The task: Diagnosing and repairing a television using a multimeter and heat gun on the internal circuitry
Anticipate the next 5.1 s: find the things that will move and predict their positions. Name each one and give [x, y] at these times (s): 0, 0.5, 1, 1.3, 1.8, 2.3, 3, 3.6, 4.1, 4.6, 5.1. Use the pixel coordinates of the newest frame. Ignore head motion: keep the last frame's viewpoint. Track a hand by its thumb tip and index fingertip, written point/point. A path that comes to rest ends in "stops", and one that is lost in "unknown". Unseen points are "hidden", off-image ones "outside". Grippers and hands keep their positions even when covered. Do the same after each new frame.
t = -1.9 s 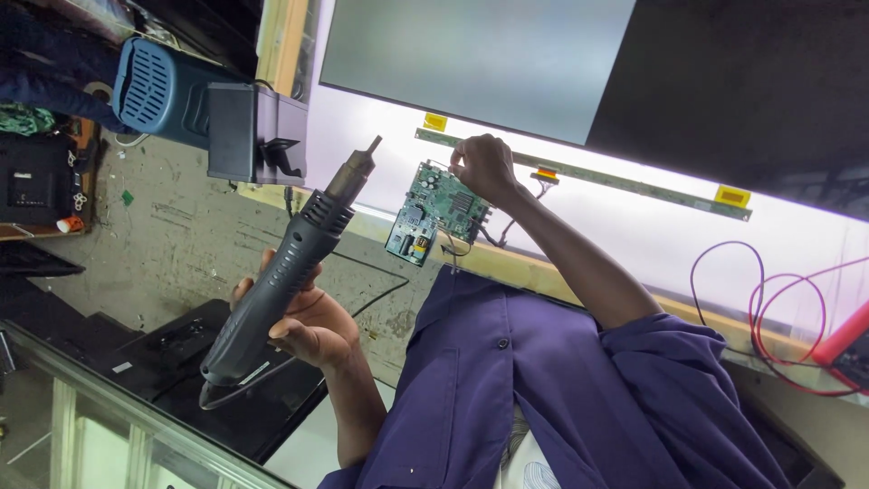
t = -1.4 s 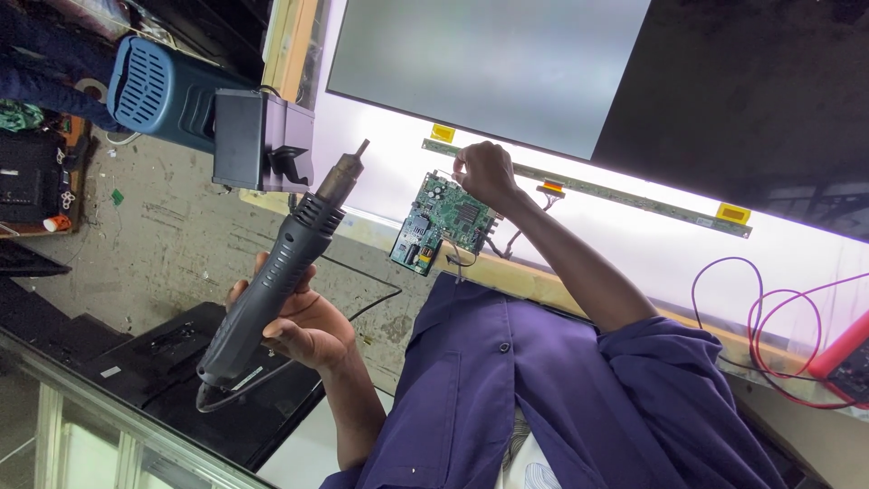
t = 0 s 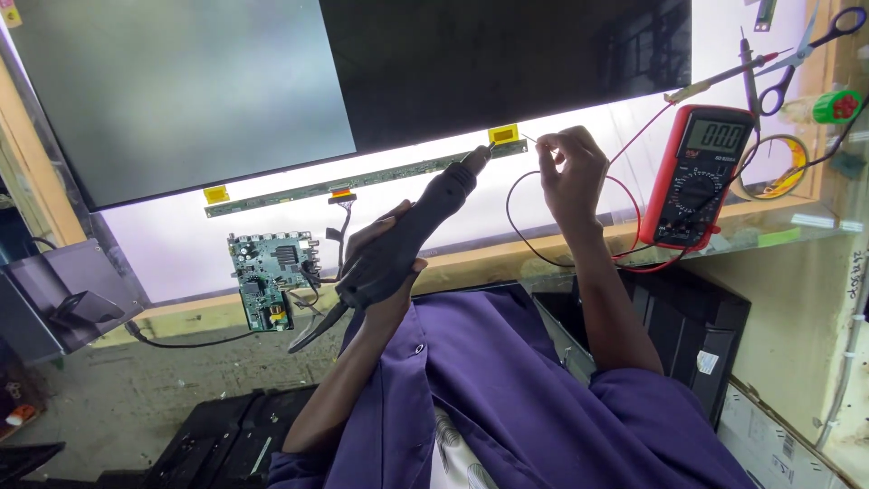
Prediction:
black hot air gun: [411, 231] [444, 191] [449, 189] [450, 189] [448, 189] [447, 191] [445, 191] [441, 192] [438, 192] stops
left hand: [418, 238]/[396, 236] [466, 212]/[433, 182] [470, 210]/[438, 179] [471, 211]/[440, 179] [468, 211]/[437, 180] [466, 211]/[435, 180] [465, 212]/[434, 181] [459, 212]/[428, 181] [454, 211]/[423, 181] stops
right hand: [543, 140]/[540, 142] [539, 139]/[537, 141] [537, 141]/[535, 143] [537, 143]/[536, 143] [538, 143]/[535, 143] [533, 143]/[532, 144] [531, 144]/[530, 146] [530, 145]/[529, 149] [527, 146]/[526, 149] [525, 148]/[524, 151] [521, 150]/[520, 152]

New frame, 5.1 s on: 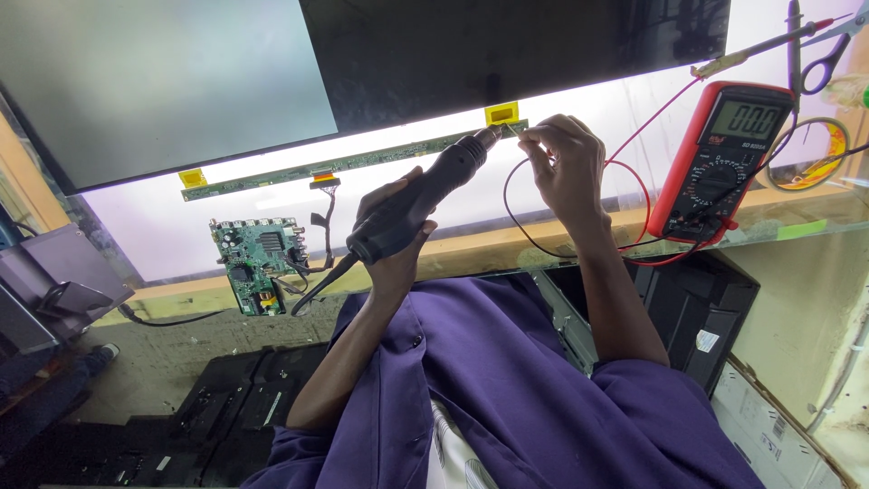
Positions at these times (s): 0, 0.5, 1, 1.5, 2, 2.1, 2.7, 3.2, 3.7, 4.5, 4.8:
black hot air gun: [418, 198] [411, 200] [409, 200] [410, 200] [405, 199] [405, 199] [400, 200] [399, 201] [397, 202] stops
thin metal needle: [516, 133] [513, 134] [513, 133] [509, 134] [503, 135] [503, 134] [499, 136] [497, 136] [497, 136] [495, 136] [492, 148]
left hand: [439, 222]/[404, 185] [432, 222]/[397, 186] [429, 222]/[394, 187] [430, 220]/[395, 186] [425, 220]/[392, 186] [425, 221]/[392, 187] [419, 223]/[385, 189] [419, 224]/[383, 190] [418, 223]/[383, 189] [415, 223]/[379, 188] [409, 224]/[374, 187]
right hand: [521, 137]/[520, 140] [518, 138]/[516, 140] [519, 135]/[516, 135] [514, 140]/[511, 139] [507, 142]/[507, 141] [507, 142]/[506, 142] [505, 141]/[504, 143] [504, 142]/[502, 143] [501, 140]/[500, 141] [502, 140]/[499, 141] [497, 149]/[497, 151]

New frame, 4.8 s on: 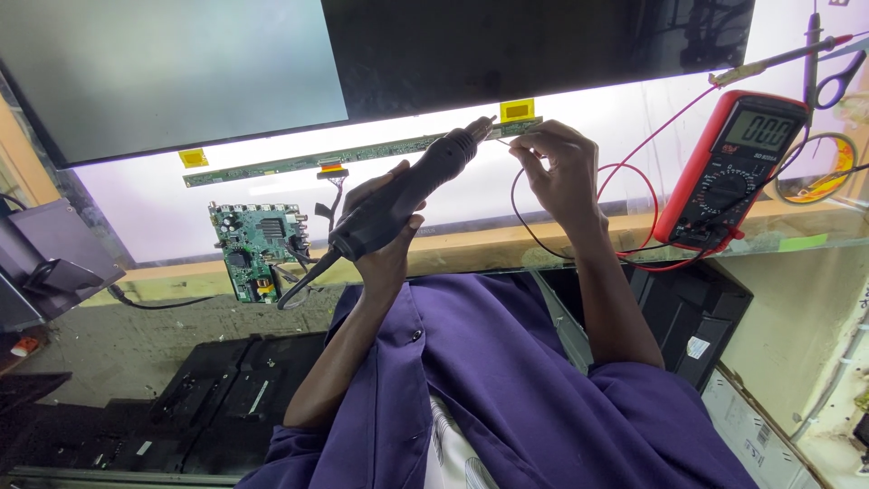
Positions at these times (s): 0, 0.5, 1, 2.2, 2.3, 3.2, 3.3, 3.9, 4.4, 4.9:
black hot air gun: [405, 192] [375, 183] [383, 181] [444, 150] [446, 149] [446, 150] [447, 149] [442, 149] [435, 151] [430, 153]
thin metal needle: [506, 143] [502, 165] stops
left hand: [423, 216]/[388, 176] [391, 218]/[350, 174] [399, 212]/[359, 168] [463, 175]/[428, 136] [464, 175]/[430, 135] [465, 173]/[431, 134] [465, 172]/[431, 133] [461, 174]/[428, 134] [455, 173]/[420, 136] [450, 175]/[415, 139]
right hand: [511, 144]/[511, 147] [538, 141]/[543, 124] [547, 125]/[541, 129] [540, 118]/[536, 120] stops

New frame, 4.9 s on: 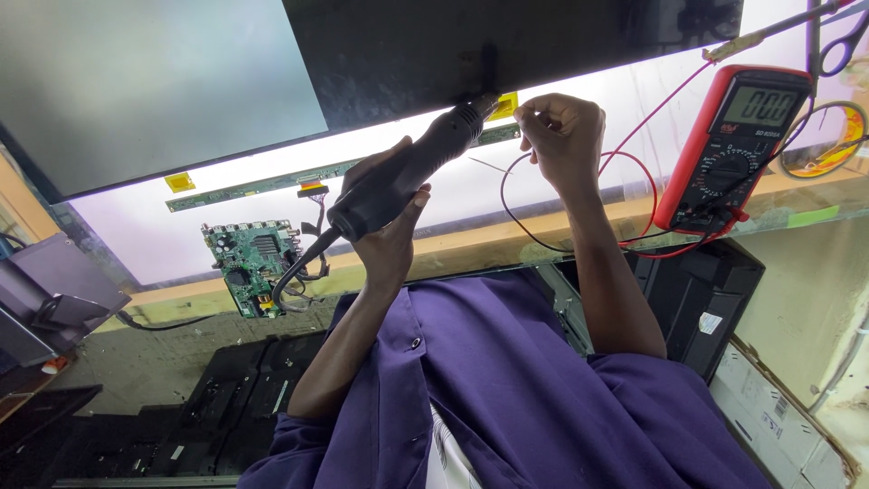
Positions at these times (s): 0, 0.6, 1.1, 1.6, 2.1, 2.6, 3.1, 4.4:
black hot air gun: [407, 168] [397, 172] [394, 173] [388, 175] [338, 205] [271, 273] [217, 342] [75, 431]
yellow flex chip tab: [504, 105] [500, 106] [500, 107] [501, 106] [569, 95] [578, 140] outside hidden
left hand: [429, 189]/[390, 154] [418, 192]/[380, 158] [415, 195]/[376, 160] [406, 199]/[368, 165] [338, 234]/[303, 200] [244, 344]/[219, 285] [188, 421]/[170, 364] [93, 487]/[60, 460]
right hand: [524, 113]/[517, 118] [522, 110]/[517, 117] [522, 111]/[516, 116] [522, 112]/[518, 117] [587, 103]/[582, 115] [598, 141]/[594, 147] outside/[789, 2] [317, 226]/[306, 218]

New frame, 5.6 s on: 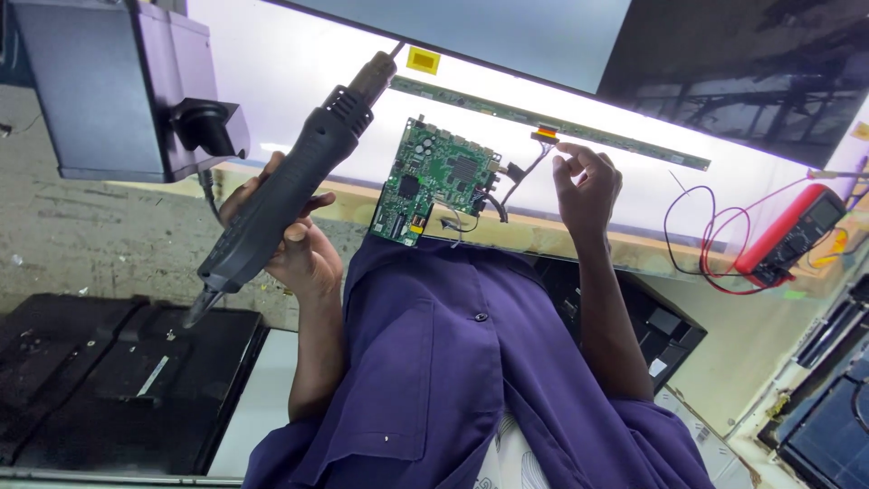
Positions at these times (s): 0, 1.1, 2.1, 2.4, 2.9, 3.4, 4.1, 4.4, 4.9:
black hot air gun: [293, 183] [261, 128] [276, 78] [308, 67] [344, 31] [344, 36] [334, 24] [324, 23] [309, 22]
left hand: [294, 232]/[242, 191] [272, 173]/[228, 133] [291, 118]/[251, 80] [338, 97]/[294, 67] [369, 60]/[329, 28] [365, 61]/[335, 41] [357, 47]/[329, 28] [345, 48]/[317, 31] [334, 47]/[300, 27]
right hand: [559, 160]/[558, 147] [440, 94]/[439, 75] [439, 83]/[429, 77] [437, 71]/[431, 75] stops

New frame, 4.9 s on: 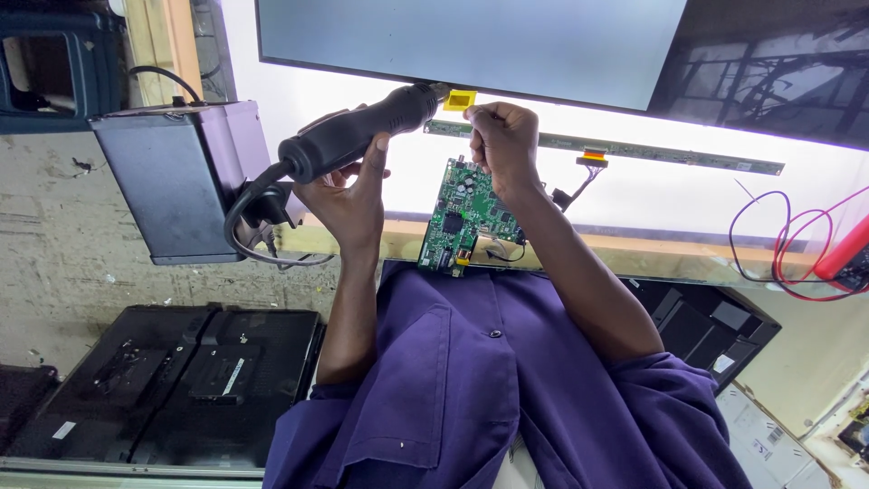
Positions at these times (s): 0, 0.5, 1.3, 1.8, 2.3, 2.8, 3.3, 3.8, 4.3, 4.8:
black hot air gun: [358, 132] [353, 140] [319, 219] [330, 288] [312, 317] [258, 209] [261, 183] [281, 194] stops
yellow flex chip tab: [459, 101] [458, 100] [513, 198] [547, 271] [614, 261] [608, 272] [607, 266] [580, 255] [591, 227] [554, 175]
left hand: [380, 138]/[348, 126] [377, 146]/[340, 134] [318, 248]/[277, 207] [312, 317]/[281, 276] [295, 362]/[290, 324] [277, 254]/[277, 229] [289, 229]/[292, 213] [220, 278]/[203, 278] [231, 201]/[218, 196] [229, 192]/[209, 189]
right hand: [474, 112]/[468, 116] [471, 114]/[466, 119] [531, 215]/[520, 219] [565, 288]/[559, 294] [632, 281]/[622, 281] [630, 292]/[619, 289] [624, 289]/[614, 283] [596, 283]/[585, 274] [585, 258]/[573, 245] [558, 185]/[592, 231]

